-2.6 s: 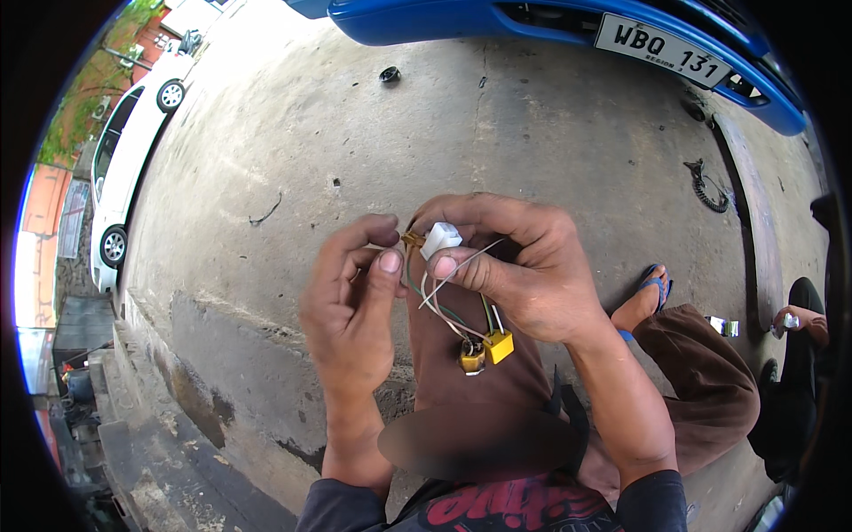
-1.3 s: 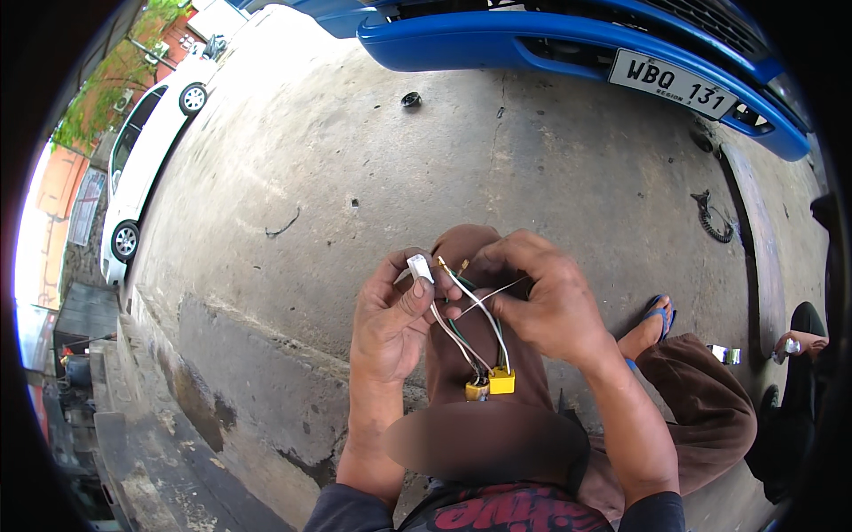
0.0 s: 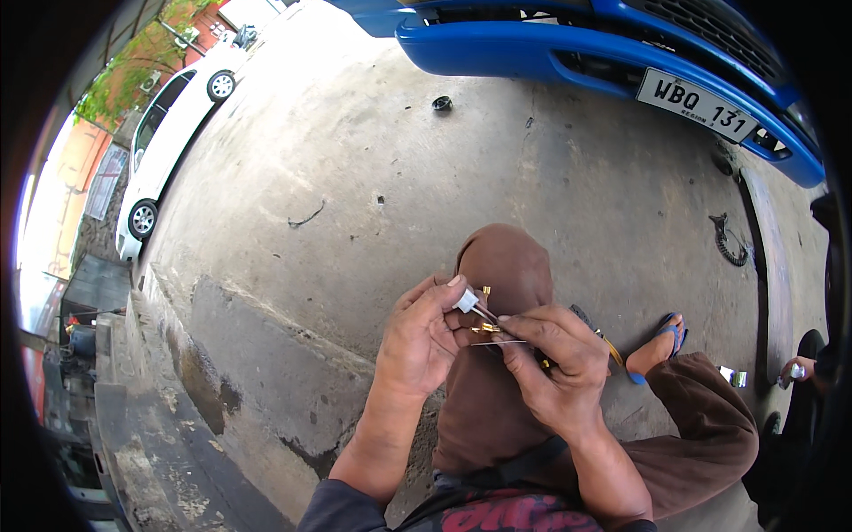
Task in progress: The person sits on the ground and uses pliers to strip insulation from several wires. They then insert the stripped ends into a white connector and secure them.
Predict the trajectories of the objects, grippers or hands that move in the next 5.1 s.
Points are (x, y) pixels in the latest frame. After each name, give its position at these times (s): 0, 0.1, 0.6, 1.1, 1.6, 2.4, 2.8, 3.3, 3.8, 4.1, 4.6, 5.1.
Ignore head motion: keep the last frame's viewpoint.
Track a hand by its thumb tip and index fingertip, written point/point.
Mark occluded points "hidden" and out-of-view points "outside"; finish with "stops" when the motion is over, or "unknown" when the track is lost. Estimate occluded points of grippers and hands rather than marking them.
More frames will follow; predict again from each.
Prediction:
wire harness with white connector and yellow socket: (482, 313) (484, 313) (502, 304) (499, 305) (514, 306) (520, 301) (523, 302) (535, 299) (539, 287) (547, 287) (551, 290) (552, 259)
round amber bulb socket with wires: hidden hidden hidden hidden hidden (564, 294) (628, 284) (561, 334) (540, 337) (532, 326) hidden hidden
thin metal pick: (501, 343) (492, 358) (565, 351) (503, 341) (507, 332) (535, 363) (631, 325) (564, 282) (616, 277) (585, 320) stops
left hand: (442, 275)/(464, 285) (440, 278)/(468, 288) (448, 271)/(477, 279) (459, 279)/(479, 288) (488, 300)/(490, 300) (491, 296)/(497, 291) (454, 254)/(492, 234) (515, 295)/(523, 254) (535, 311)/(537, 257) (550, 317)/(563, 272) (560, 318)/(568, 268) (541, 309)/(573, 263)
right hand: (505, 348)/(506, 325) (502, 360)/(500, 340) (544, 335)/(553, 318) (518, 338)/(516, 319) (525, 341)/(523, 317) (543, 345)/(543, 319) (631, 349)/(622, 330) (564, 294)/(564, 269) (597, 283)/(609, 256) (600, 338)/(613, 299) (600, 343)/(609, 307) (602, 323)/(604, 302)

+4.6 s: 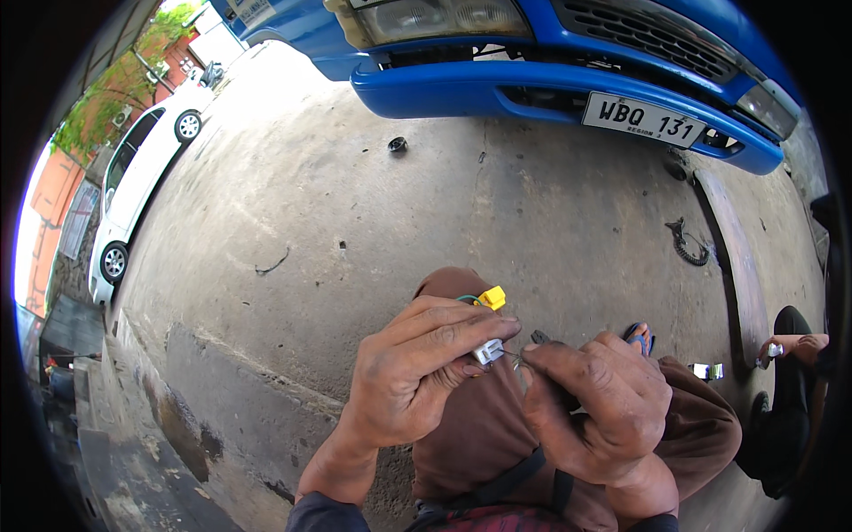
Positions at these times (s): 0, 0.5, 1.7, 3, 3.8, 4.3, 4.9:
wire harness with white connector and yellow socket: (489, 339) (490, 310) (429, 303) (471, 306) (474, 326) (500, 370) (509, 373)
round amber bulb socket with wires: hidden hidden (422, 385) (482, 388) (498, 419) (489, 407) (492, 412)
thin metal pick: (516, 360) (516, 360) (488, 360) (507, 324) (496, 358) hidden hidden
left hand: (498, 363)/(503, 318) (485, 354)/(508, 312) (377, 279)/(409, 258) (456, 297)/(481, 282) (465, 324)/(492, 311) (501, 389)/(515, 353) (511, 401)/(527, 355)
right hand: (539, 379)/(539, 350) (539, 362)/(536, 345) (479, 353)/(481, 326) (490, 326)/(495, 332) (486, 362)/(493, 356) (551, 392)/(553, 371) (547, 395)/(546, 378)

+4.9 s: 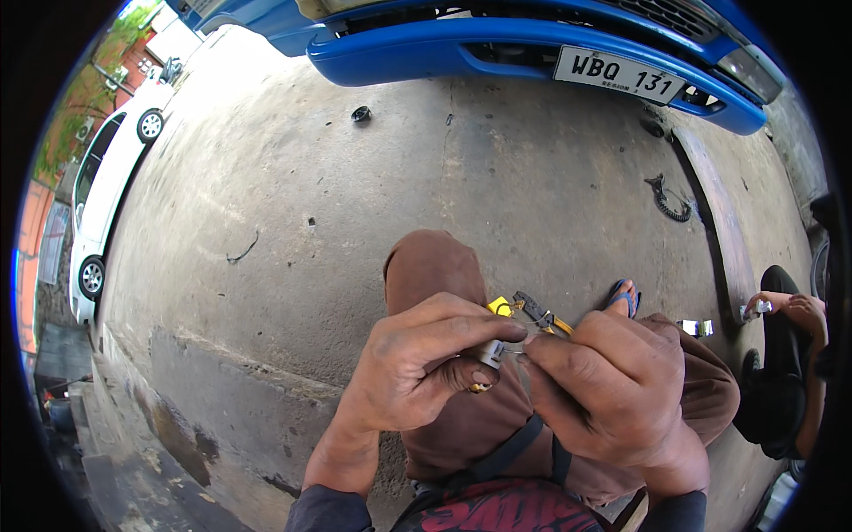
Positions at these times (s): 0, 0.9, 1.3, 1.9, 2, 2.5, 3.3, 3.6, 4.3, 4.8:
wire harness with white connector and yellow socket: (494, 343) (504, 310) (506, 307) (459, 310) (458, 312) (419, 289) (420, 297) (431, 305) (445, 309) (464, 306)
round amber bulb socket with wires: (479, 386) (489, 408) (490, 410) (478, 378) (481, 371) (505, 345) (542, 303) stops
thin metal pick: hidden hidden hidden (634, 316) (577, 345) (449, 379) (494, 379) (441, 376) (479, 348) (484, 331)
left hand: (499, 375)/(513, 321) (480, 343)/(500, 311) (473, 339)/(499, 311) (426, 287)/(456, 266) (420, 293)/(452, 266) (348, 267)/(381, 229) (348, 257)/(387, 224) (380, 284)/(401, 244) (415, 319)/(413, 276) (437, 322)/(434, 276)
right hand: (540, 366)/(537, 348) (518, 345)/(523, 328) (505, 355)/(511, 333) (614, 322)/(638, 301) (544, 334)/(563, 322) (474, 347)/(473, 336) (482, 363)/(484, 337) (426, 367)/(424, 346) (479, 335)/(479, 313) (490, 324)/(493, 303)

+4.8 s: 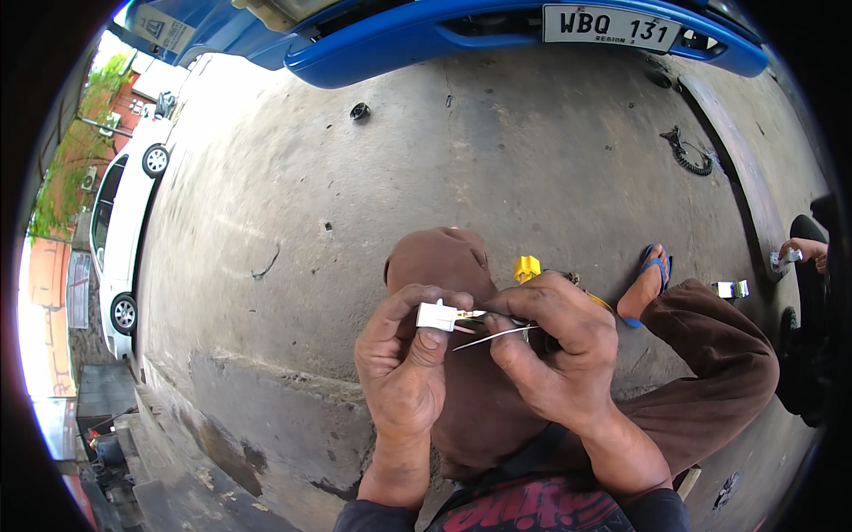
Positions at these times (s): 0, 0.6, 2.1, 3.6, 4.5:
wire harness with white connector and yellow socket: (466, 314) (477, 311) (514, 319) (503, 229) (557, 206)
thin metal pick: (491, 338) (489, 331) (649, 282) hidden hidden
short black tube: hidden hidden hidden (681, 295) (628, 202)
left hand: (436, 337)/(431, 285) (463, 324)/(460, 285) (529, 347)/(513, 341) (510, 224)/(512, 234) (541, 189)/(565, 191)
right hand: (497, 329)/(498, 307) (495, 323)/(495, 302) (670, 278)/(665, 276) (679, 292)/(678, 292) (631, 215)/(620, 185)

